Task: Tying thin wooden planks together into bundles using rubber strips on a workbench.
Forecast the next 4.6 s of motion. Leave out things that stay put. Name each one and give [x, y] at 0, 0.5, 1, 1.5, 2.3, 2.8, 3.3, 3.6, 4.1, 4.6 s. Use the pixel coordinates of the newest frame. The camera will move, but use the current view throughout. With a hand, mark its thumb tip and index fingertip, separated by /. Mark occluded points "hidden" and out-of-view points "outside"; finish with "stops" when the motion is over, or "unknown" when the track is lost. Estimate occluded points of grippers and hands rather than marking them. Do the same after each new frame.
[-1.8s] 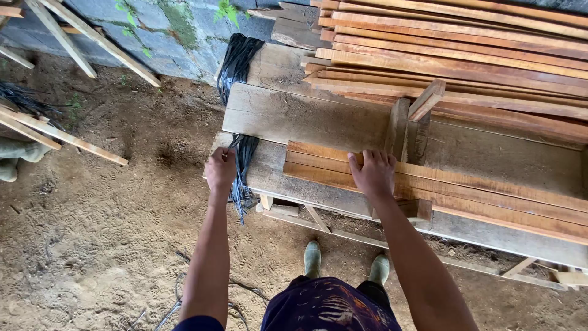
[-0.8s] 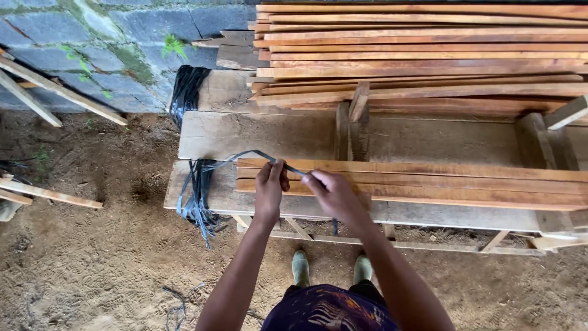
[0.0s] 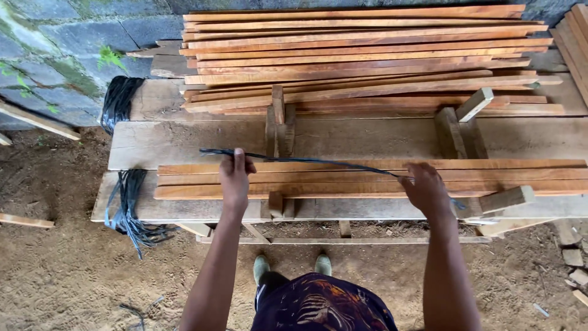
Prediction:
black rubber strip: [331, 163] [367, 182] [361, 121] [401, 140] [348, 134] [336, 135] [352, 136] [335, 132] [340, 156] [323, 165]
left hand: [237, 149]/[246, 160] [311, 140]/[302, 131] [326, 147]/[326, 159] [293, 140]/[290, 145] [325, 131]/[329, 127] [260, 128]/[256, 130] [302, 129]/[310, 129] [299, 130]/[299, 129] [330, 198]/[335, 200] [326, 217]/[324, 214]
right hand: [402, 182]/[406, 169] [316, 154]/[314, 163] [407, 84]/[380, 90] [476, 131]/[456, 133] [353, 135]/[355, 145] [400, 143]/[407, 155] [362, 144]/[363, 120] [343, 134]/[339, 137] [336, 154]/[339, 158] [325, 165]/[328, 168]

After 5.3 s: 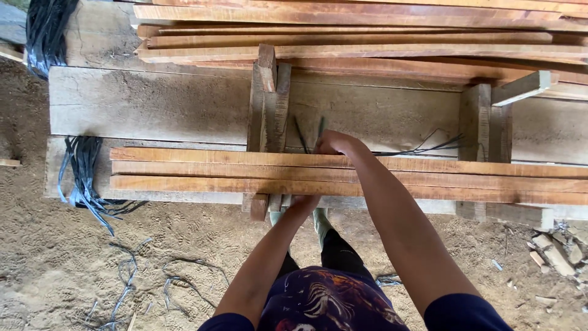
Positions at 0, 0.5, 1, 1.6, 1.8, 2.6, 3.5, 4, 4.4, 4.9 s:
black rubber strip: [318, 145] [317, 144] [322, 172] [337, 183] [331, 159] [316, 156] stops
left hand: [315, 200]/[310, 196] [310, 205]/[312, 197] [311, 215]/[320, 213] [319, 213]/[323, 204] [315, 202]/[321, 191] [320, 133]/[324, 123] [323, 132]/[316, 129] [323, 134]/[321, 130] [321, 139]/[322, 133] [320, 141]/[323, 153]
right hand: [318, 150]/[319, 155] [322, 146]/[322, 144] [328, 174]/[323, 177] [333, 172]/[327, 162] [329, 156]/[323, 158] [329, 126]/[321, 136] [338, 124]/[331, 122] [327, 135]/[328, 132] [325, 134]/[327, 138] [333, 128]/[330, 129]

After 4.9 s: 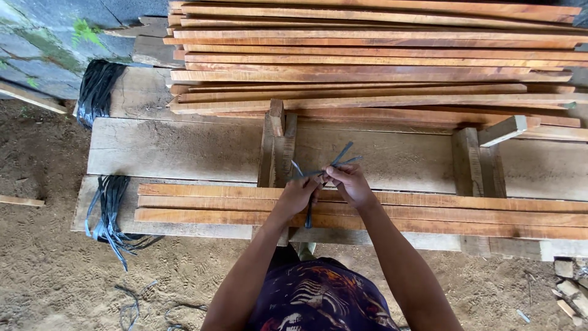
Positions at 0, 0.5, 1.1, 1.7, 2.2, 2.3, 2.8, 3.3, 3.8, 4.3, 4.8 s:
black rubber strip: [311, 193] [305, 198] [309, 195] [309, 195] [310, 197] [309, 198] [311, 195] [312, 193] [302, 200] [305, 191] [305, 196]
left hand: [317, 179]/[320, 190] [306, 176]/[311, 193] [310, 174]/[312, 177] [310, 172]/[314, 179] [317, 177]/[318, 178] [318, 177]/[317, 179] [311, 178]/[309, 178] [294, 193]/[292, 192] [291, 182]/[290, 184] [295, 188]/[293, 193] [300, 174]/[301, 194]
right hand: [329, 168]/[326, 169] [315, 184]/[316, 189] [316, 182]/[315, 179] [315, 178]/[320, 182] [314, 169]/[319, 171] [312, 173]/[314, 174] [316, 171]/[321, 175] [321, 167]/[326, 173] [301, 189]/[309, 191] [305, 165]/[312, 171] [314, 152]/[314, 162]

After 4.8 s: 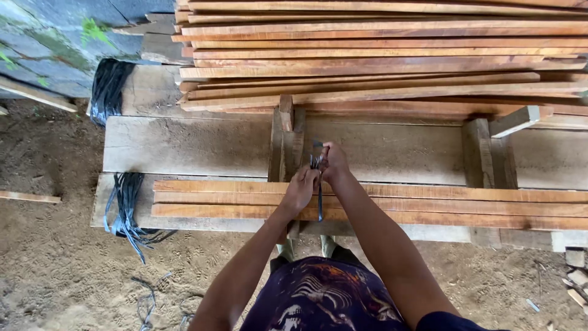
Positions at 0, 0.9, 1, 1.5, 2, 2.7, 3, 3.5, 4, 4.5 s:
black rubber strip: [320, 186] [313, 190] [314, 191] [314, 191] [314, 195] [316, 199] [313, 198] [311, 195] [313, 200] [316, 193]
bundle of thin wooden planks: [382, 203] [377, 206] [379, 209] [375, 210] [376, 212] [376, 213] [372, 209] [372, 211] [374, 214] [379, 209]
left hand: [316, 163]/[316, 184] [300, 185]/[305, 196] [299, 180]/[311, 198] [311, 177]/[311, 196] [304, 187]/[309, 205] [303, 180]/[305, 198] [306, 176]/[306, 194] [297, 182]/[303, 200] [303, 181]/[305, 201] [304, 182]/[309, 201]
right hand: [326, 143]/[327, 152] [311, 149]/[311, 164] [316, 162]/[316, 168] [322, 150]/[326, 157] [310, 153]/[312, 164] [309, 157]/[315, 162] [315, 149]/[313, 162] [302, 160]/[308, 169] [304, 163]/[310, 171] [314, 146]/[312, 160]

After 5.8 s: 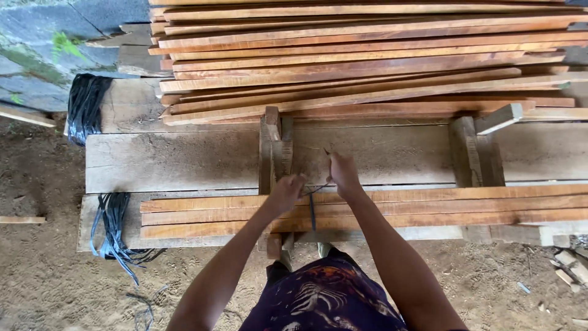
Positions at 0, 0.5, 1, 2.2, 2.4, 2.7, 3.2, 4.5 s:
black rubber strip: [311, 195] [316, 200] [306, 203] [320, 197] [320, 197] [318, 198] [319, 204] [319, 204]
left hand: [304, 174]/[301, 194] [290, 167]/[288, 181] [286, 169]/[299, 184] [319, 183]/[314, 192] [318, 183]/[315, 192] [318, 182]/[316, 186] [320, 196]/[316, 192] [313, 198]/[313, 189]
right hand: [332, 157]/[328, 168] [325, 204]/[318, 185] [318, 210]/[311, 193] [337, 205]/[325, 186] [338, 205]/[327, 186] [339, 204]/[335, 180] [325, 179]/[327, 156] [321, 197]/[317, 192]

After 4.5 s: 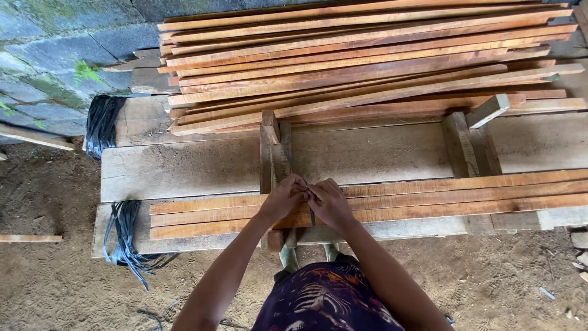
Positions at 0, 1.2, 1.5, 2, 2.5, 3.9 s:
left hand: [304, 194]/[305, 186] [304, 192]/[304, 188] [308, 195]/[305, 190] [304, 195]/[300, 197] stops
right hand: [312, 192]/[308, 188] [306, 186]/[317, 196] [306, 185]/[309, 194] [316, 188]/[317, 188] [316, 184]/[324, 188] [311, 172]/[316, 179]

